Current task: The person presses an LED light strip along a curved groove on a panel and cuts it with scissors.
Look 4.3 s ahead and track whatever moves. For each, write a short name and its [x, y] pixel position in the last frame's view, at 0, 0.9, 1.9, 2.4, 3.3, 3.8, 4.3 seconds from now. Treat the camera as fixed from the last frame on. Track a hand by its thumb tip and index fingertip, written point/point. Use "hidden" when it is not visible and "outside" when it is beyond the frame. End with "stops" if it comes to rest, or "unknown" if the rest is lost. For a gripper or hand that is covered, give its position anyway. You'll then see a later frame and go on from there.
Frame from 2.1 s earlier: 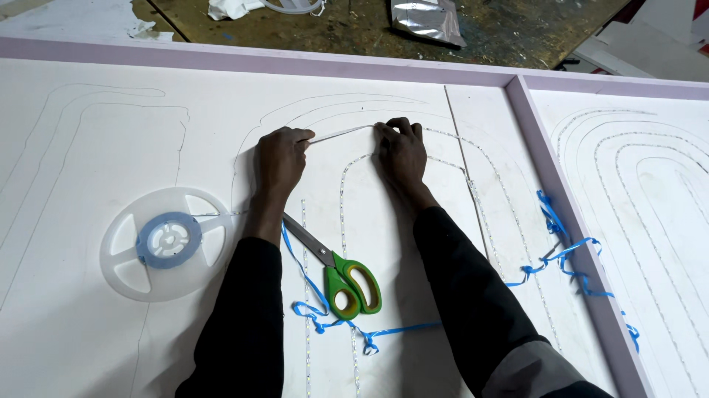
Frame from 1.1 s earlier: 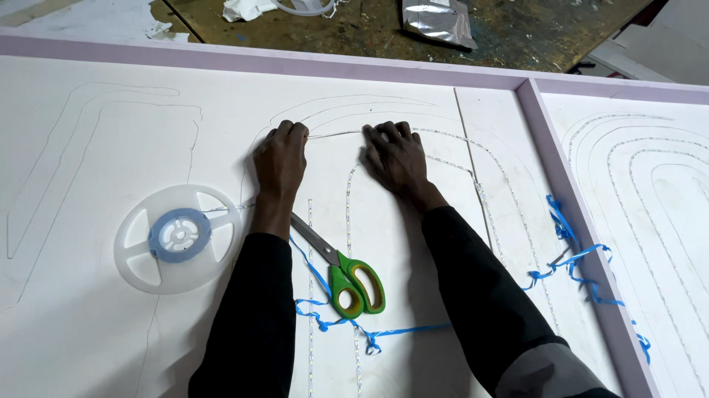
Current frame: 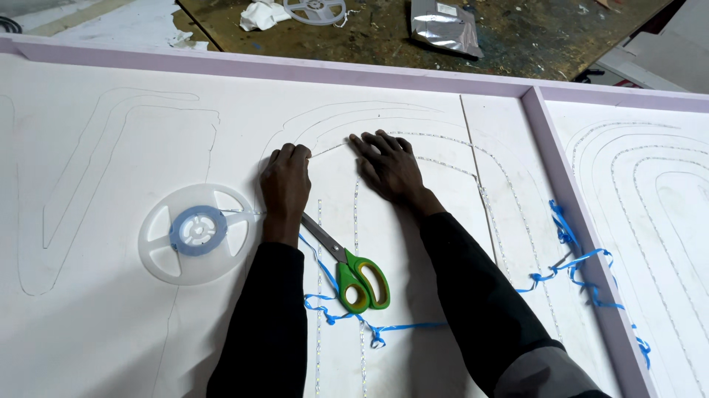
white plastic reel with blue core: [198, 230] [198, 231] [199, 230] [212, 231] [222, 232] [226, 236] [224, 239]
thin white LED strip: [335, 146] [321, 159] [320, 170] [321, 177] [321, 181] stops
curly blue backing ribbon: [403, 326] [403, 326] [403, 326] [403, 326] [403, 326] [405, 327] [388, 347]
left hand: [303, 162]/[308, 158] [292, 178]/[292, 169] [296, 197]/[302, 190] [309, 208]/[309, 199] [316, 215]/[317, 208] [328, 231]/[328, 228] [310, 206]/[312, 195]
right hand: [362, 159]/[351, 140] [350, 165]/[338, 144] [343, 171]/[330, 154] [339, 176]/[324, 163] [336, 196]/[320, 180] [340, 207]/[329, 192] [352, 302]/[353, 289]

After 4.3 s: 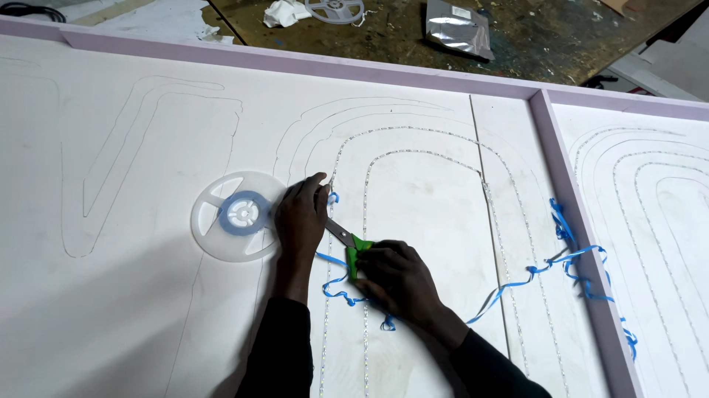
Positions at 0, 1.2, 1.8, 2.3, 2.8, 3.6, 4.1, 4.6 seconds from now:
green-handled scissors: [356, 247] [466, 265] [463, 265] [466, 264] [423, 226] [390, 209] stops
white plastic reel with blue core: [244, 213] [238, 218] [258, 225] stops
curly blue backing ribbon: [389, 321] [415, 316] stops
left hand: [323, 187]/[325, 178] [321, 200]/[322, 189] [309, 187]/[315, 182] [329, 205]/[331, 201] [325, 196]/[326, 193] [323, 200]/[329, 197] stops
right hand: [358, 275]/[359, 264] [491, 290]/[479, 256] [487, 291]/[472, 260] [493, 288]/[476, 256] [431, 229]/[424, 249] [407, 216]/[404, 223] stops

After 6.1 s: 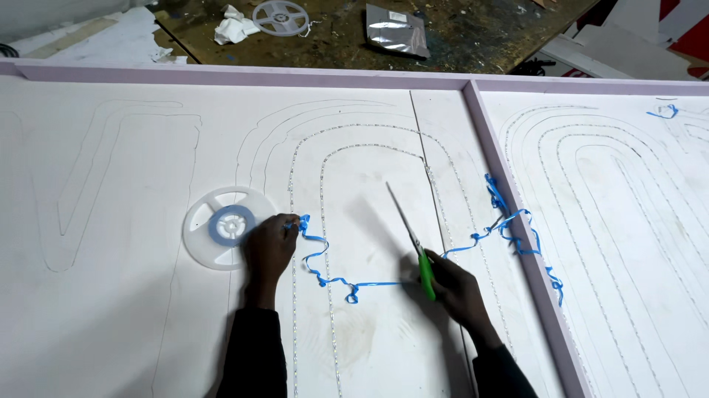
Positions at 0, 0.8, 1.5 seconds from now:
green-handled scissors: [420, 252] [480, 374] outside
white plastic reel with blue core: [230, 226] [281, 366] outside
curly blue backing ribbon: [377, 284] [414, 299] [447, 355]
left hand: [296, 225]/[299, 219] outside/[362, 378] outside
right hand: [419, 284]/[422, 256] [494, 391]/[488, 360] outside

